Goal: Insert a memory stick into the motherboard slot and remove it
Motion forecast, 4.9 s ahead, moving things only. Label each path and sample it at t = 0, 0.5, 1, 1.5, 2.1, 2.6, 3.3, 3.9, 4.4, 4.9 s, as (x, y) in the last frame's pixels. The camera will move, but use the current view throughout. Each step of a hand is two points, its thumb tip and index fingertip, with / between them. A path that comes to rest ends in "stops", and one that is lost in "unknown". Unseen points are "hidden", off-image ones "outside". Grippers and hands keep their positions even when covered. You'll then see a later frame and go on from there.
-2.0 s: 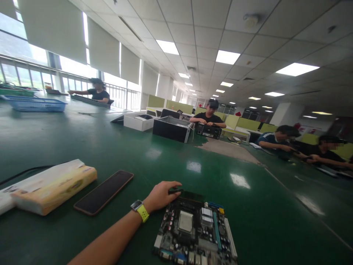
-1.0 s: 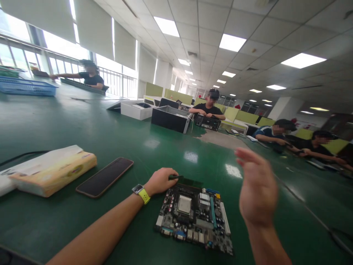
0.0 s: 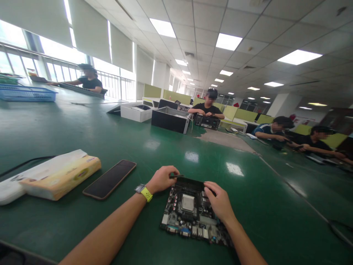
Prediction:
small dark screwdriver: (175, 175) (174, 175) (173, 174) (173, 174) (173, 174) (173, 174) (173, 174) (173, 174) (173, 172) (169, 166)
left hand: (175, 179)/(178, 178) (174, 178)/(178, 177) (175, 177)/(178, 177) (175, 177)/(178, 177) (174, 178)/(178, 177) (175, 178)/(178, 177) (173, 179)/(178, 177) (173, 178)/(178, 177) (173, 177)/(177, 175) (169, 169)/(172, 168)
right hand: (206, 188)/(203, 186) (206, 189)/(202, 186) (206, 188)/(203, 183) (207, 188)/(203, 183) (207, 189)/(203, 184) (206, 188)/(203, 184) (210, 184)/(204, 185) (209, 185)/(204, 185) (210, 184)/(205, 183) (153, 225)/(164, 196)

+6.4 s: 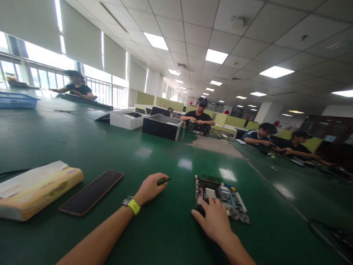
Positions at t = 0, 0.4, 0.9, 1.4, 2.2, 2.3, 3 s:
black motherboard: (220, 199) (185, 216) stops
green memory stick: (210, 180) (210, 180) (181, 187) stops
right hand: (195, 210)/(201, 198) (151, 240)/(157, 220) (195, 193)/(196, 186) (195, 195)/(193, 188) stops

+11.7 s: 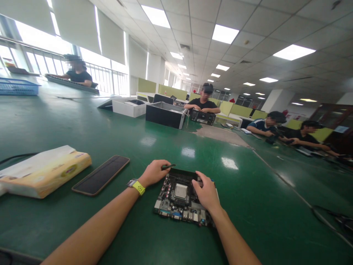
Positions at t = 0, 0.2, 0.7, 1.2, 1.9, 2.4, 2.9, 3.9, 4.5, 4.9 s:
small dark screwdriver: (168, 166) (168, 166) (168, 167) (168, 167) (167, 166) (167, 167) (168, 167) (166, 165) (163, 162) (162, 159)
left hand: (169, 169)/(171, 170) (169, 169)/(171, 169) (169, 170)/(172, 169) (169, 170)/(172, 168) (168, 169)/(171, 168) (169, 170)/(171, 169) (169, 170)/(172, 168) (169, 168)/(172, 166) (165, 164)/(167, 161) (164, 162)/(165, 161)
right hand: (195, 181)/(196, 172) (195, 181)/(196, 172) (195, 181)/(196, 171) (195, 182)/(197, 172) (194, 181)/(196, 172) (194, 182)/(196, 172) (194, 182)/(196, 172) (186, 184)/(188, 171) (142, 207)/(150, 183) (154, 203)/(155, 200)

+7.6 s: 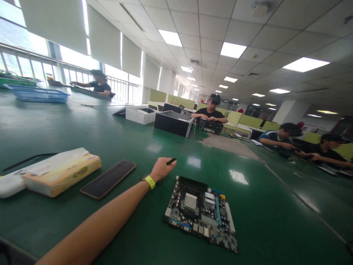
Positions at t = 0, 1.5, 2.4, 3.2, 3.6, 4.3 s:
small dark screwdriver: (171, 161) (169, 166) (179, 181) (180, 184) (180, 180) (180, 179)
left hand: (176, 162)/(168, 168) (176, 168)/(175, 167) (181, 182)/(186, 178) (181, 179)/(185, 180) stops

